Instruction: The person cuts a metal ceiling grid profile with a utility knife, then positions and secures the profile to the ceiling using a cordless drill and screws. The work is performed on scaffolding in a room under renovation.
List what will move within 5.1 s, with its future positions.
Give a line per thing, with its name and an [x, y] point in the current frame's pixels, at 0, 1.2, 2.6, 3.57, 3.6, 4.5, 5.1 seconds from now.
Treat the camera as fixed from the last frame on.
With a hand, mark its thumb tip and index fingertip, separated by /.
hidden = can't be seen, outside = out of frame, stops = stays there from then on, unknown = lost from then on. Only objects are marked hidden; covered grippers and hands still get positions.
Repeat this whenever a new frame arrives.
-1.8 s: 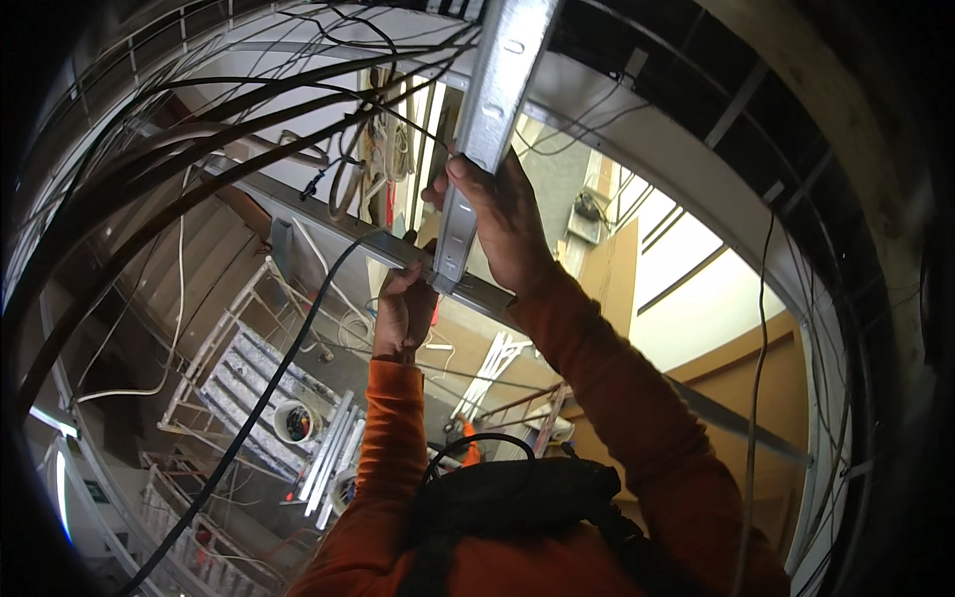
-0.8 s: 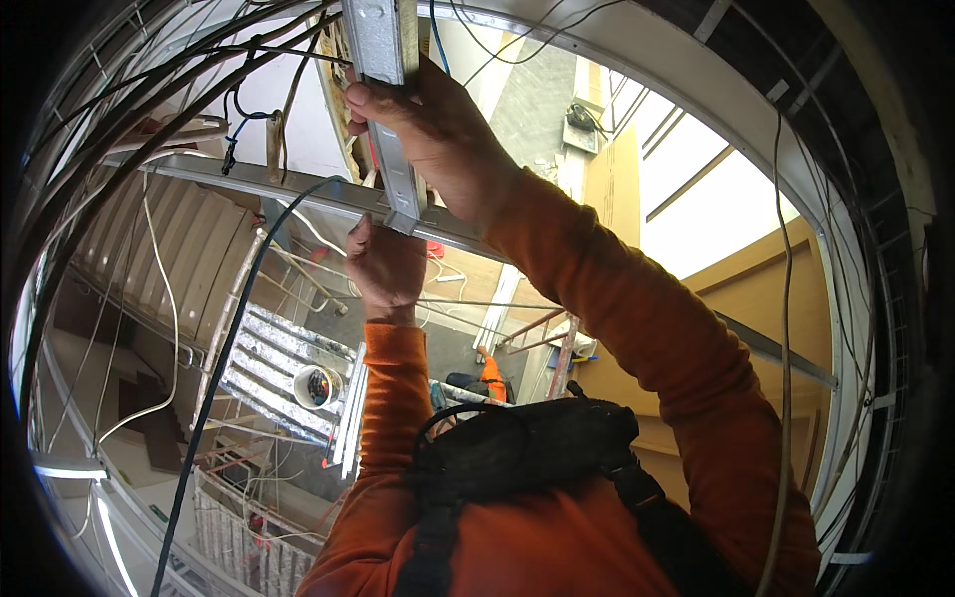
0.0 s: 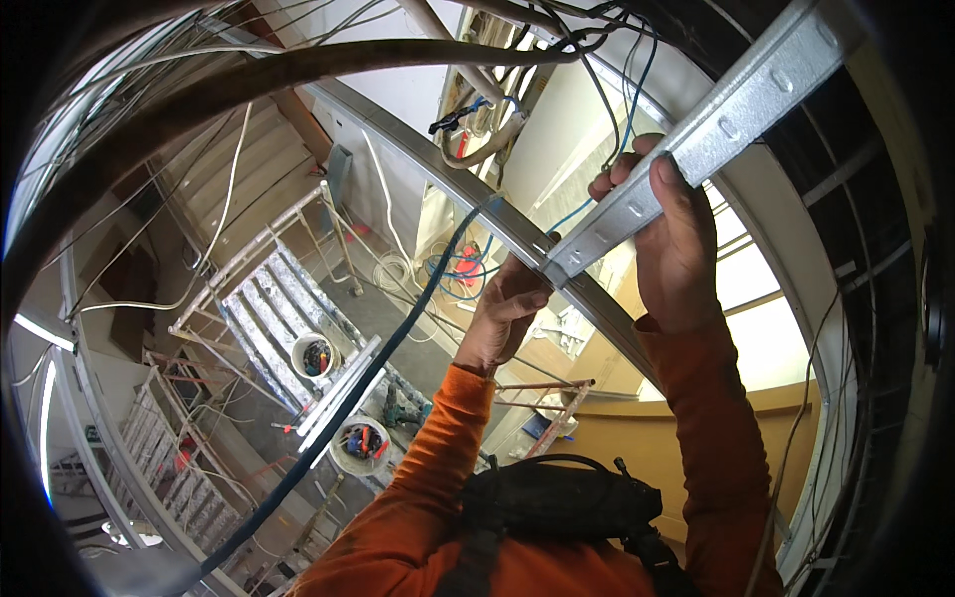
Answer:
perforated metal ceiling profile: [716, 131] [607, 83] [562, 303] [417, 468] [414, 471] [408, 464] [409, 465]
left hand: [541, 299]/[547, 241] [506, 258]/[519, 245] [497, 409]/[503, 335] [412, 459]/[416, 459] [408, 463]/[411, 462] [398, 478]/[397, 476] [358, 453]/[350, 451]
right hand: [670, 157]/[634, 145] [620, 145]/[591, 138] [477, 383]/[469, 361] [457, 468]/[444, 454] [454, 469]/[439, 455] [428, 442]/[416, 434] [410, 412]/[410, 393]

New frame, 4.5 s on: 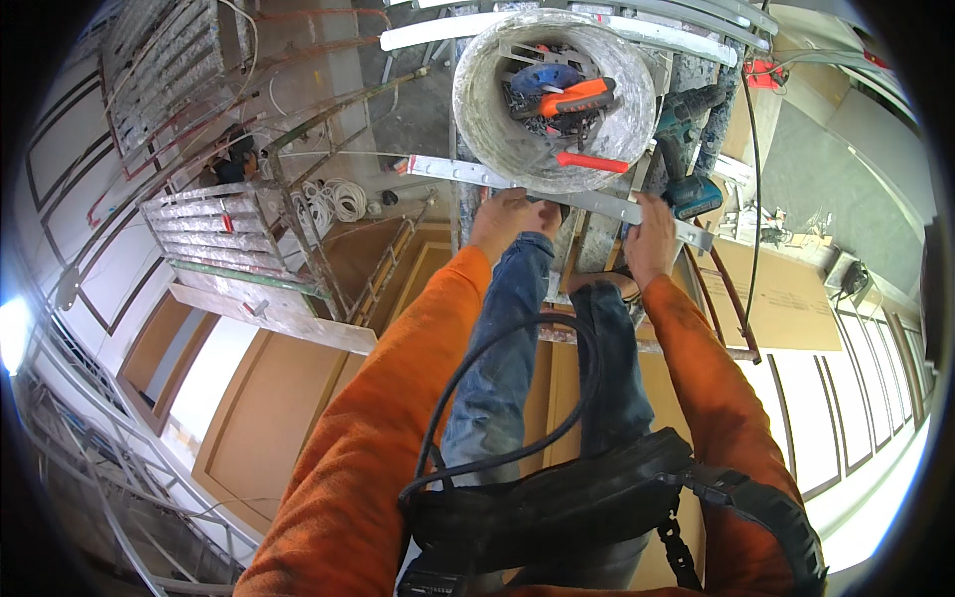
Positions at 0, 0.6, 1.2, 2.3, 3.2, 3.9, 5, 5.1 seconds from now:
teal cordless drill: [683, 142] [695, 134] [730, 246] [646, 306] [661, 298] [669, 293] [704, 300] [702, 303]
paint-stained bucket of hand tools: [554, 100] [554, 100] [556, 98] [567, 100] outside hidden hidden hidden
white bucket of screws: outside outside outside outside outside outside [640, 129] [632, 140]
left hand: [528, 206]/[526, 195] [521, 105]/[507, 83] [548, 124]/[544, 116] [535, 35]/outside [393, 19]/[397, 9] outside [574, 126]/[572, 102] [571, 126]/[569, 102]
right hand: [642, 223]/[645, 191] [673, 150]/[705, 130] [698, 255]/[709, 249] [605, 322]/[605, 331] [621, 312]/[629, 292] [615, 320]/[629, 297] [659, 316]/[657, 305] [658, 318]/[653, 316]

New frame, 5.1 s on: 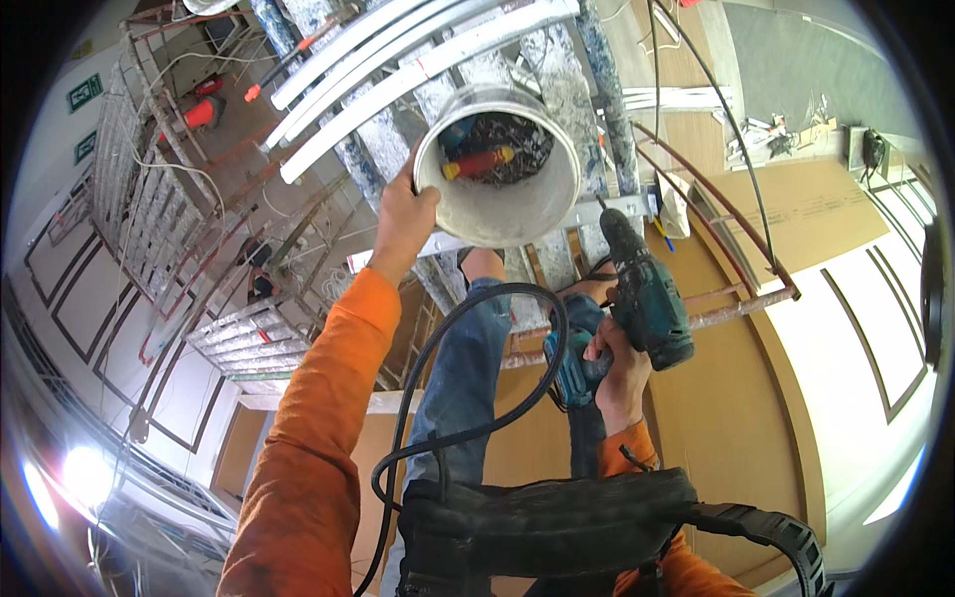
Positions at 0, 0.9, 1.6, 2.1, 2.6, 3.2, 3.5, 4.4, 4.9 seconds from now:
left hand: [436, 187]/[432, 160] [478, 148]/[458, 132] [496, 172]/[491, 168] [488, 118]/[477, 111] [485, 136]/[487, 140] [490, 150]/[502, 153] [500, 158]/[509, 155] [484, 133]/[471, 125] [480, 150]/[490, 150]
right hand: [606, 329]/[600, 329] [609, 327]/[611, 303] [613, 326]/[612, 304] [609, 333]/[608, 313] [615, 326]/[614, 303] [614, 323]/[613, 303] [611, 326]/[612, 305] [613, 324]/[615, 299] [616, 324]/[616, 307]

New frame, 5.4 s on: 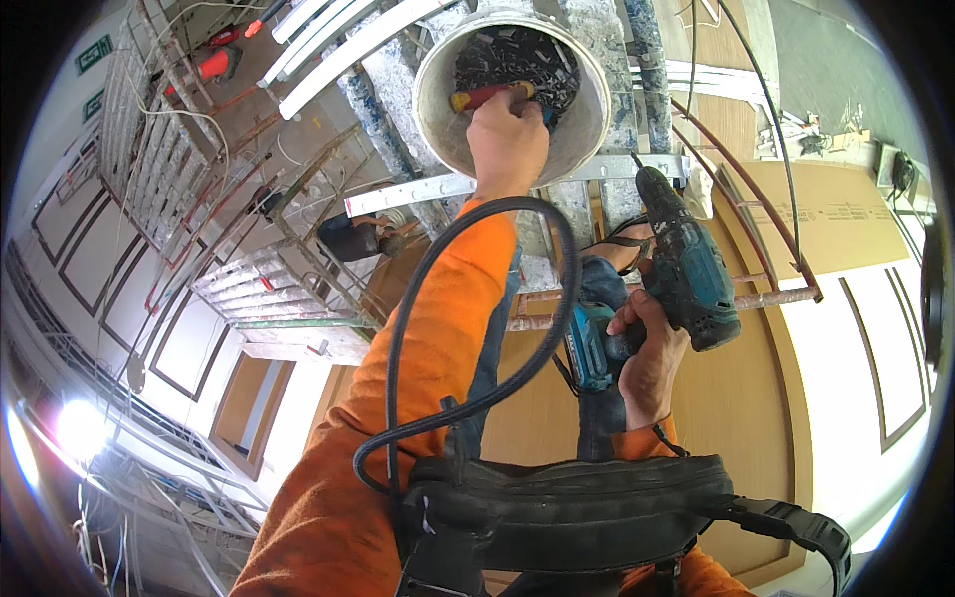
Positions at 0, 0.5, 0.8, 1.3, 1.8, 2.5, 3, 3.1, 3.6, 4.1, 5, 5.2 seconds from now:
small screw: hidden hidden hidden hidden hidden hidden hidden hidden [633, 274] hidden hidden [503, 90]
left hand: [533, 106]/[527, 93] [533, 121]/[511, 107] [492, 83]/[481, 96] [473, 66]/[471, 84] [492, 92]/[481, 88] [491, 84]/[483, 84] [612, 292]/[638, 267] [613, 290]/[634, 270] [613, 282]/[607, 278] [495, 105]/[492, 94] [496, 76]/[487, 75] [489, 86]/[494, 78]
right hand: [637, 297]/[642, 271] [644, 301]/[642, 274] [641, 293]/[640, 270] [646, 297]/[647, 272] [647, 295]/[649, 267] [648, 297]/[646, 270] [635, 295]/[650, 263] [632, 296]/[648, 263] [630, 298]/[648, 264] [630, 316]/[624, 308] [636, 310]/[639, 279] [626, 311]/[636, 274]

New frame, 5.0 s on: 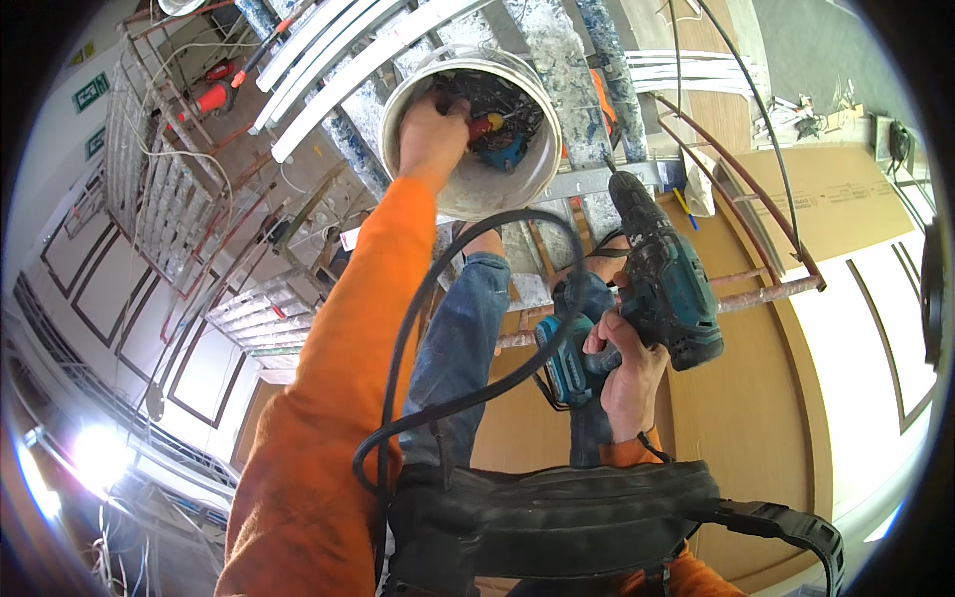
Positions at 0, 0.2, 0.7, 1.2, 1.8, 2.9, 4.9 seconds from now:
perforated metal ceiling profile: [545, 188] [545, 188] [545, 188] [545, 188] [515, 203] [501, 212] [497, 221]
teal cordless drill: [651, 293] [647, 298] [653, 325] [631, 357] [686, 281] [691, 255] [707, 249]
left hand: [465, 107]/[457, 106] [449, 125]/[453, 115] [455, 228]/[465, 217] [442, 236]/[448, 233] [453, 191]/[445, 186] [438, 195]/[429, 186] [443, 206]/[432, 197]
right hand: [610, 325]/[613, 294] [601, 327]/[611, 289] [617, 352]/[621, 318] [602, 394]/[595, 398] [665, 276]/[671, 266] [669, 261]/[671, 254] [680, 252]/[686, 253]

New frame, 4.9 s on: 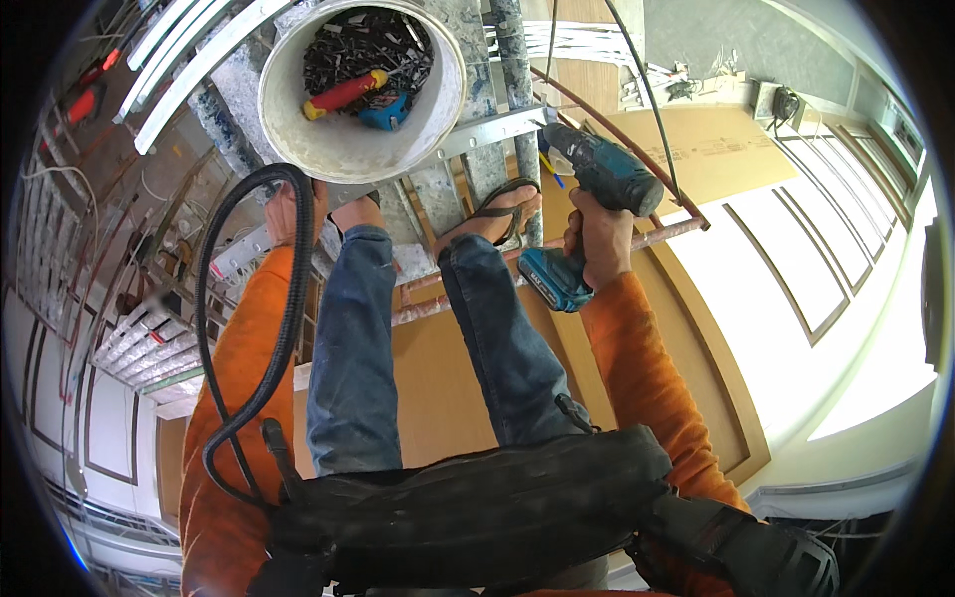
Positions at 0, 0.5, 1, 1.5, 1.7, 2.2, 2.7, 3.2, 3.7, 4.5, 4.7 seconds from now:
perforated metal ceiling profile: [385, 178] [385, 170] [428, 216] [375, 235] [378, 288] [390, 362] [373, 354] [395, 393] [376, 476] hidden hidden
teal cordless drill: [598, 193] [604, 204] [657, 250] [657, 298] [657, 344] [672, 421] [709, 488] [720, 526] [727, 538] [772, 583] outside
left hand: [316, 176]/[303, 168] [319, 175]/[311, 171] [310, 241]/[307, 248] [276, 304]/[274, 308] [289, 342]/[288, 350] [307, 424]/[307, 420] [263, 435]/[253, 414] [233, 441]/[219, 427] [278, 521]/[233, 471] unknown
right hand: [571, 197]/[577, 198] [579, 211]/[585, 204] [633, 258]/[632, 241] [624, 320]/[617, 303] [628, 361]/[625, 378] [650, 448]/[645, 437] [682, 513]/[690, 492] [693, 555]/[684, 540] [686, 569]/[672, 567] outside outside

